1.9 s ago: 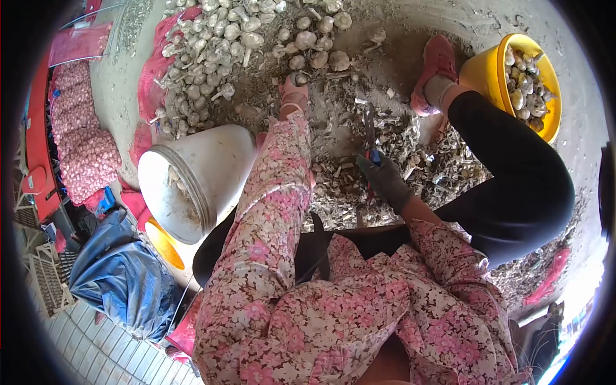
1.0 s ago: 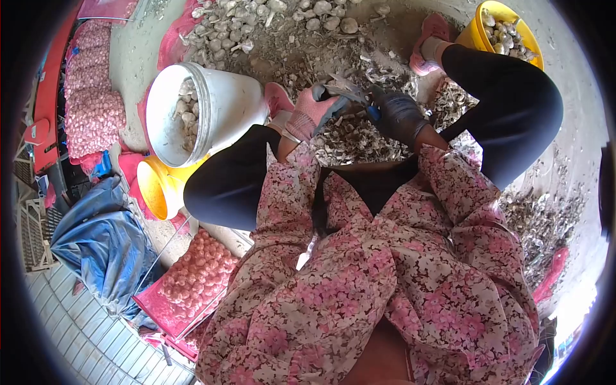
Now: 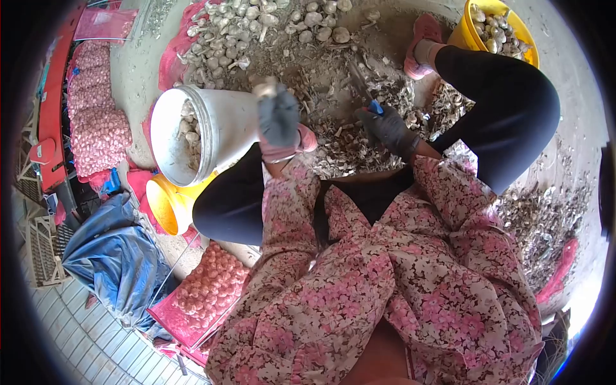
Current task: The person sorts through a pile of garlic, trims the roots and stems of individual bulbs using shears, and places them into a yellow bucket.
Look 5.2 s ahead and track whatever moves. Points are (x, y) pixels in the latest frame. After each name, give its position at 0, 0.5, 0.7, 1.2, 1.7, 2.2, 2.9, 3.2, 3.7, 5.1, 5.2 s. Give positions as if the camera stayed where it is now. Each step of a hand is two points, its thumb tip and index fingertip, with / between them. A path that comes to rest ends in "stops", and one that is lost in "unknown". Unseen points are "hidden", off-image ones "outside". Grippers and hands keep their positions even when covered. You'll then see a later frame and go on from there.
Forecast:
shears with red and blue handles: (371, 100) (377, 102) (375, 101) (367, 77) (354, 112) (369, 103) (368, 93) (369, 90) (352, 91) (369, 101) (364, 108)
garlic bulb: (341, 35) (341, 35) (342, 35) (330, 49) (324, 90) (317, 89) hidden hidden hidden hidden hidden
garlic bulb: (323, 34) (323, 34) (323, 34) (323, 34) (323, 34) (323, 34) (328, 37) (332, 45) (314, 72) (304, 94) (284, 90)
left hand: (261, 99)/(264, 85) (336, 40)/(328, 33) (349, 42)/(338, 29) (336, 59)/(329, 43) (339, 102)/(320, 78) (337, 106)/(325, 78) (329, 42)/(314, 26) (334, 59)/(327, 41) (314, 76)/(320, 73) (306, 93)/(310, 83) (289, 89)/(293, 78)
right hand: (358, 113)/(361, 118) (361, 104)/(355, 109) (360, 102)/(354, 109) (362, 91)/(375, 77) (356, 126)/(366, 103) (371, 112)/(377, 111) (356, 94)/(352, 103) (355, 94)/(353, 101) (349, 104)/(361, 84) (361, 113)/(368, 108) (356, 118)/(363, 113)

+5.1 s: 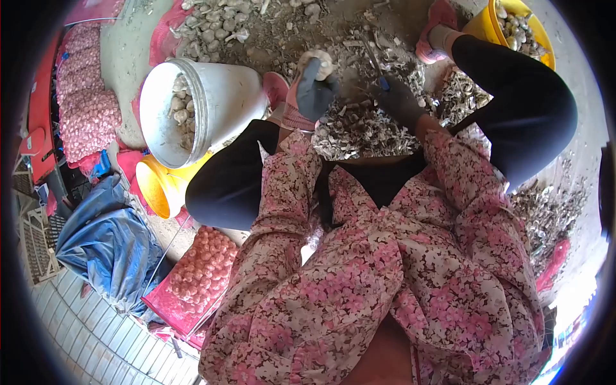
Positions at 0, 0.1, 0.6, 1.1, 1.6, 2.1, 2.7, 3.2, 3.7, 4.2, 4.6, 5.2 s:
shears with red and blue handles: (380, 78) (375, 84) (380, 80) (377, 75) (375, 73) (369, 73) (360, 82) (366, 96) (382, 79) (373, 76) (372, 75) (357, 56)
garlic bulb: (316, 64) (294, 59) (305, 65) hidden hidden hidden hidden hidden hidden hidden hidden hidden
garlic bulb: (312, 10) (312, 10) (312, 10) (312, 10) (312, 8) (338, 45) (320, 60) (336, 72) (300, 68) hidden hidden hidden
garlic bulb: outside outside outside outside outside outside outside outside outside outside outside (281, 23)
left hand: (317, 64)/(321, 54) (299, 59)/(303, 48) (284, 70)/(297, 57) (290, 26)/(291, 25) (309, 8)/(309, 6) (338, 51)/(344, 45) (329, 72)/(316, 51) (352, 86)/(332, 65) (303, 81)/(301, 55) (292, 3)/(294, 4) outside (284, 27)/(267, 14)
right hand: (372, 89)/(378, 86) (367, 95)/(374, 90) (364, 95)/(364, 99) (374, 70)/(360, 84) (362, 80)/(358, 84) (359, 84)/(356, 78) (367, 97)/(374, 71) (368, 104)/(377, 82) (376, 93)/(382, 95) (357, 73)/(354, 84) (358, 72)/(356, 81) (350, 71)/(364, 44)

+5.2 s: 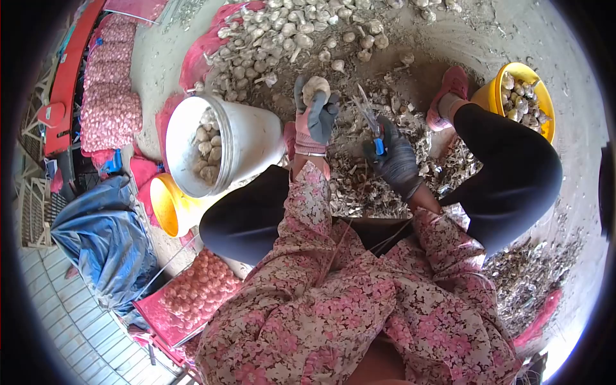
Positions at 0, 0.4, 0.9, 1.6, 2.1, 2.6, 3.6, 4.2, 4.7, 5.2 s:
shears with red and blue handles: (374, 131) (371, 153) (375, 158) (377, 162) (398, 146) (388, 139) (376, 146) (376, 150) (376, 152) (382, 139)
garlic bulb: (316, 90) (338, 128) (349, 139) (327, 125) (267, 138) hidden hidden hidden hidden hidden
garlic bulb: (338, 65) (338, 65) (338, 65) (338, 65) (338, 65) (338, 65) (344, 126) (317, 127) (334, 136) hidden
left hand: (319, 96)/(305, 78) (357, 143)/(326, 114) (361, 153)/(347, 130) (325, 137)/(325, 120) (262, 156)/(261, 134) (324, 70)/(327, 74) (349, 137)/(341, 114) (310, 128)/(314, 119) (324, 137)/(340, 129) (294, 82)/(304, 75)
right hand: (367, 144)/(381, 119) (371, 168)/(386, 137) (380, 167)/(384, 155) (365, 167)/(362, 158) (382, 153)/(381, 158) (375, 142)/(370, 147) (380, 162)/(388, 135) (365, 162)/(371, 157) (363, 164)/(366, 165) (371, 137)/(365, 144)

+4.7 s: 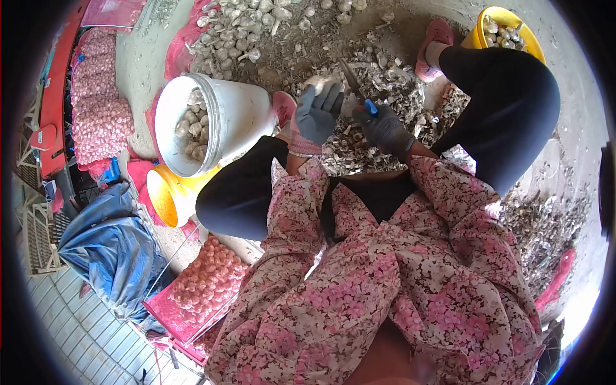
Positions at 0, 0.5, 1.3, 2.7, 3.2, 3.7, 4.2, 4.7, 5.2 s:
shears with red and blue handles: (365, 100) (371, 88) (362, 79) (362, 103) (358, 105) (359, 104) (373, 85) (373, 90) (372, 85)
garlic bulb: (304, 24) (304, 24) (313, 40) (335, 86) (326, 87) (329, 85) hidden hidden hidden
left hand: (307, 89)/(323, 82) (273, 47)/(283, 40) (322, 46)/(320, 42) (339, 93)/(331, 78) (316, 84)/(329, 82) (317, 92)/(327, 85) (209, 101)/(221, 78) (284, 16)/(265, 16) (300, 18)/(275, 17)
right hand: (353, 113)/(357, 116) (358, 86)/(354, 96) (349, 90)/(354, 87) (363, 115)/(367, 105) (359, 121)/(364, 102) (352, 123)/(359, 107) (373, 82)/(357, 92) (363, 93)/(360, 101) (361, 90)/(358, 99)

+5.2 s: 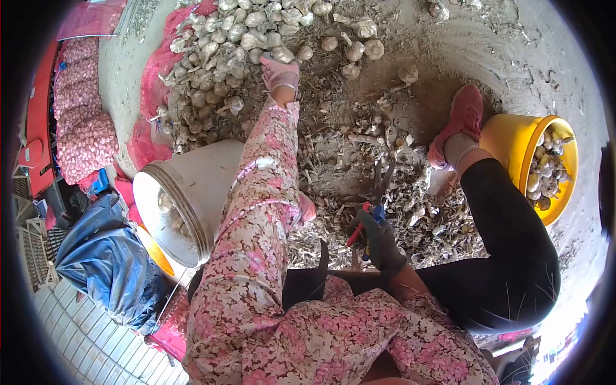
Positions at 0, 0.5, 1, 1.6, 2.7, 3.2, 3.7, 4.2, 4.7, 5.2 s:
shears with red and blue handles: (374, 204) (364, 213) (358, 246) (364, 215) (383, 214) (381, 207) (363, 216) (359, 237) (373, 211) (365, 239)
garlic bulb: (281, 56) (299, 141) (319, 252) (290, 226) hidden hidden hidden hidden hidden hidden
garlic bulb: (354, 51) (354, 51) (354, 51) (354, 51) (354, 51) (344, 52) (311, 163) (328, 225) (295, 214) (332, 220)
left hand: (294, 61)/(261, 56) (304, 157)/(300, 132) (333, 260)/(313, 235) (310, 237)/(300, 218) (324, 122)/(318, 103) (347, 58)/(336, 43) (323, 180)/(306, 156) (342, 240)/(320, 219) (284, 229)/(294, 214) (325, 235)/(337, 219)
right hand: (361, 214)/(356, 220) (356, 230)/(380, 198) (360, 263)/(371, 238) (351, 231)/(356, 226) (369, 214)/(364, 215) (367, 212)/(365, 218) (361, 235)/(382, 206) (363, 251)/(373, 234) (357, 226)/(357, 220) (352, 253)/(354, 240)

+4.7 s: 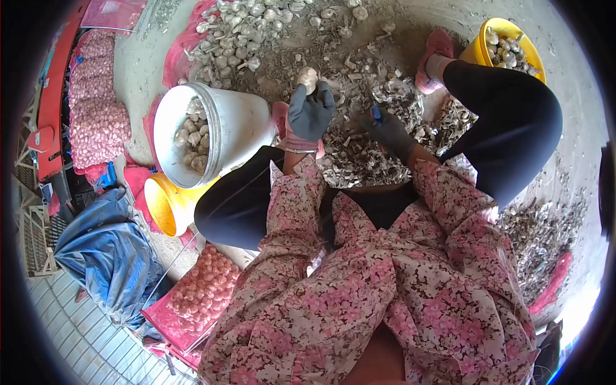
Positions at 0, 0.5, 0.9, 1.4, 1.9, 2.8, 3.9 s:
shears with red and blue handles: (373, 106) (369, 117) (392, 110) (379, 93) (374, 95) (359, 114) (379, 112)
garlic bulb: (307, 79) (338, 90) (202, 118) hidden hidden hidden hidden
garlic bulb: (346, 32) (346, 32) (346, 32) (345, 33) (346, 50) (322, 95) (227, 101)
left hand: (298, 88)/(306, 76) (332, 93)/(342, 90) (204, 134)/(214, 97) (342, 28)/(337, 40) (347, 57)/(339, 44) (333, 104)/(315, 82) (246, 109)/(248, 92)
right hand: (361, 118)/(361, 120) (359, 131)/(359, 122) (382, 100)/(372, 111) (368, 90)/(366, 100) (361, 100)/(367, 103) (363, 130)/(370, 109) (366, 122)/(366, 128)

